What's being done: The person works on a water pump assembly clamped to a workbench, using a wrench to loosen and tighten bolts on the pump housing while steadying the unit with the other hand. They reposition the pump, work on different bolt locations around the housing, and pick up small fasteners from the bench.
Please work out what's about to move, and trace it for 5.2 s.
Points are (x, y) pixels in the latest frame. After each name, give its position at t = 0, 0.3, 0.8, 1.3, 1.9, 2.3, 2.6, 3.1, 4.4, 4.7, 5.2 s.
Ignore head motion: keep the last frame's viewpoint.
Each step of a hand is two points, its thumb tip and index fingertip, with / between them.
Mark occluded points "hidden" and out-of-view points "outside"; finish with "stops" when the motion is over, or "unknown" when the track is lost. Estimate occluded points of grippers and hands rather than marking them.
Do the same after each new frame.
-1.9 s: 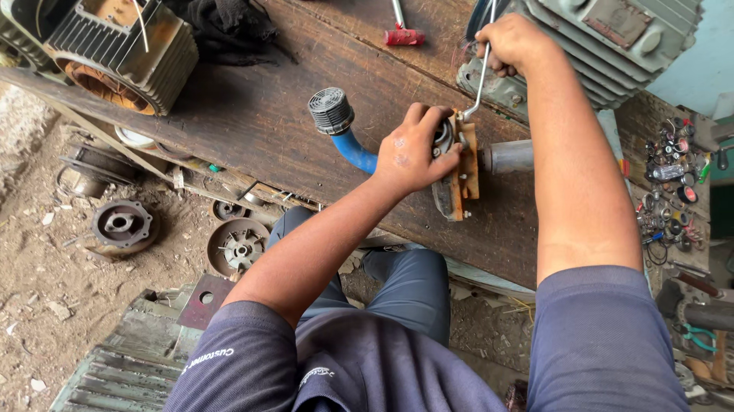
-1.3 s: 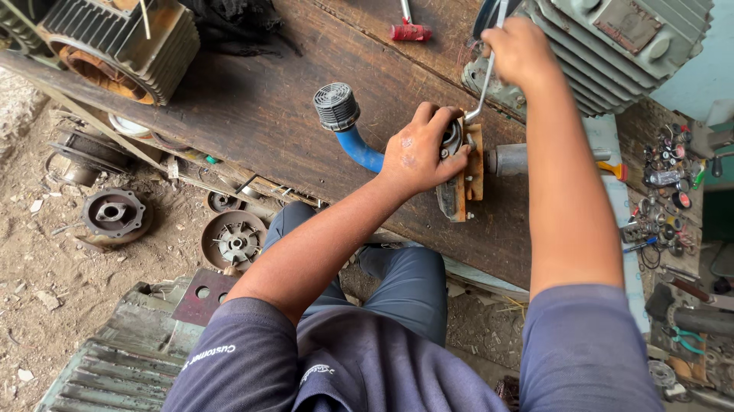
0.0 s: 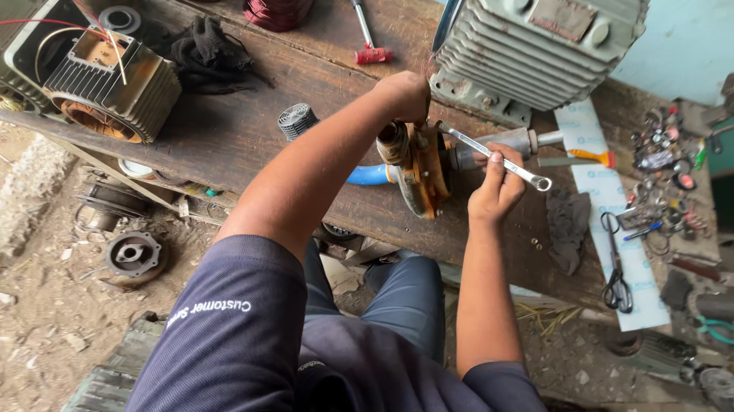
silver ring wrench: (493, 156) (499, 169) (501, 181) (503, 183) (512, 171) (511, 171) (499, 165) (488, 158) (433, 110) (436, 106) (568, 225)
left hand: (418, 126)/(415, 111) (420, 122)/(423, 110) (418, 132)/(415, 112) (415, 132)/(414, 110) (416, 124)/(430, 126) (420, 140)/(415, 121) (416, 129)/(422, 123) (420, 139)/(427, 126) (406, 109)/(411, 112) (402, 97)/(409, 105) (505, 222)/(515, 221)
right hand: (498, 153)/(491, 145) (503, 167)/(498, 157) (504, 179)/(499, 170) (510, 183)/(503, 174) (520, 162)/(505, 164) (514, 157)/(501, 161) (500, 152)/(486, 160) (486, 145)/(472, 158) (419, 123)/(421, 114) (427, 121)/(431, 117) (546, 237)/(553, 236)

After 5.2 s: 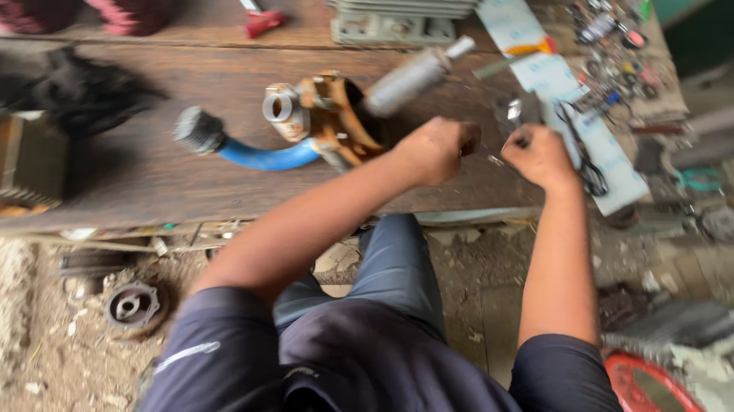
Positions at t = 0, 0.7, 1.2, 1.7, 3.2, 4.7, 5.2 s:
silver ring wrench: (518, 128) (512, 171) (524, 216) (451, 193) (439, 199) (414, 199) (413, 205)
left hand: (451, 150)/(461, 145) (481, 175)/(481, 153) (325, 127)/(297, 84) (307, 148)/(251, 91) (360, 160)/(362, 140) (335, 91)/(307, 73) (345, 119)/(318, 99)
right hand: (501, 148)/(509, 144) (497, 179)/(503, 175) (525, 201)/(507, 197) (442, 186)/(431, 180) (429, 191)/(426, 183) (412, 221)/(410, 203) (408, 222)/(408, 209)

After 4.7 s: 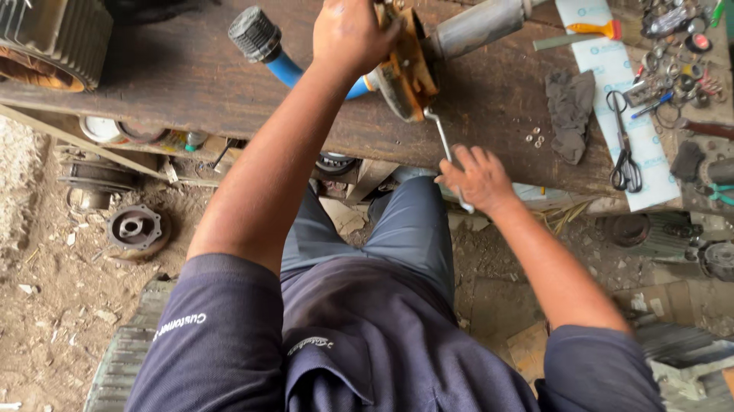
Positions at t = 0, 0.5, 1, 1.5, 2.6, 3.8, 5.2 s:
silver ring wrench: (448, 159) (446, 164) (554, 34) (534, 112) (552, 72) (386, 126) outside
rusty water pump assembly with blue pipe and rotor shaft: (401, 66) (401, 63) (399, 59) (374, 112) (375, 65) (388, 55) (380, 57)
left hand: (400, 22)/outside (401, 57)/(374, 34) (389, 43)/(376, 34) (356, 90)/(342, 67) outside outside outside
right hand: (441, 181)/(443, 162) (437, 181)/(441, 167) outside (525, 84)/(525, 97) (564, 54)/(538, 48) (381, 132)/(375, 116) outside

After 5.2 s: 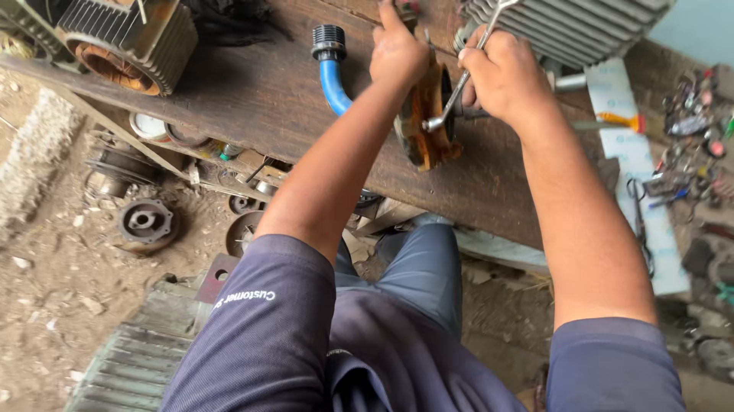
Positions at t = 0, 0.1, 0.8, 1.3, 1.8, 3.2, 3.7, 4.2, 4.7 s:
silver ring wrench: (470, 65) (461, 63) (430, 215) (507, 116) (490, 72) (469, 184) (511, 139) (479, 67) (458, 70)
rusty water pump assembly with blue pipe and rotor shaft: (427, 112) (429, 114) (439, 115) (440, 119) (448, 121) stops
left hand: (419, 38)/(383, 1) (423, 39)/(388, 4) (436, 46)/(419, 32) (432, 44)/(423, 41) (442, 45)/(437, 48) (441, 45)/(431, 37) (443, 47)/(439, 46) (447, 44)/(442, 39) (451, 43)/(443, 36)
right hand: (466, 50)/(465, 63) (459, 42)/(456, 58) (423, 229)/(422, 222) (494, 106)/(488, 117) (481, 57)/(480, 76) (456, 204)/(455, 192) (499, 134)/(499, 140) (472, 29)/(480, 46) (449, 31)/(460, 40)

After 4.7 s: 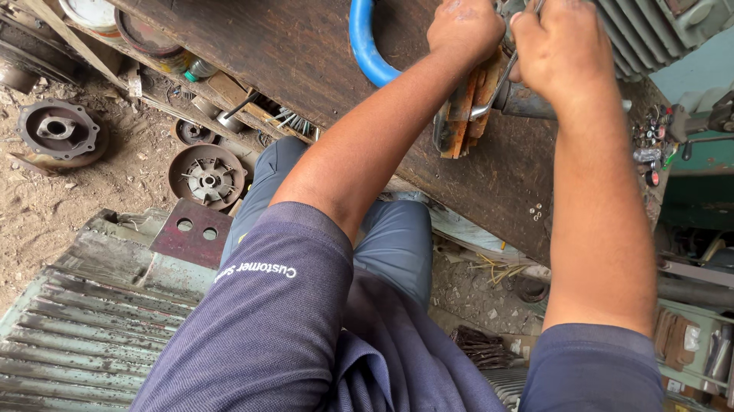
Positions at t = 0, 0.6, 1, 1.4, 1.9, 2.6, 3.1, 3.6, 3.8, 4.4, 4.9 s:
silver ring wrench: (513, 59) (509, 49) (522, 119) (517, 60) (515, 62) (523, 60) (468, 160) (601, 135) (635, 105) (568, 70) (528, 56)
left hand: (494, 18)/(485, 6) (490, 15)/outside (484, 13)/(478, 5) (483, 10)/(480, 2) (486, 15)/(481, 5) (486, 15)/(481, 3) (485, 10)/outside (483, 12)/outside (483, 14)/outside (487, 15)/outside (490, 14)/outside
right hand: (521, 12)/(525, 25) (520, 18)/(529, 19) (511, 100)/(516, 105) (533, 28)/(533, 39) (525, 37)/(535, 35) (514, 54)/(523, 49) (451, 177)/(451, 168) (600, 127)/(584, 126) (632, 97)/(615, 102) (563, 58)/(565, 59) (544, 20)/(549, 17)

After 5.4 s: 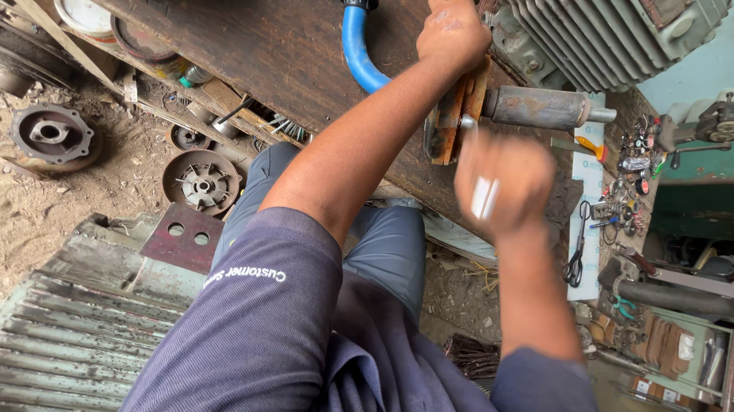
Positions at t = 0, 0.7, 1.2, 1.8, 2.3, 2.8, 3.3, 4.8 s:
silver ring wrench: (479, 166) (505, 202) (488, 199) (483, 210) (485, 205) (490, 215) (485, 217) (474, 209)
left hand: (476, 26)/(462, 5) (476, 55)/(480, 4) (446, 124)/(449, 112) (444, 121)/(449, 94) (447, 122)/(455, 104) (448, 116)/(457, 101) (443, 117)/(445, 98) (439, 121)/(440, 107)
right hand: (472, 144)/(481, 152) (491, 213)/(493, 206) (481, 206)/(479, 198) (477, 216)/(477, 210) (480, 209)/(479, 203) (485, 217)/(486, 211) (480, 219)/(479, 214) (469, 209)/(470, 205)

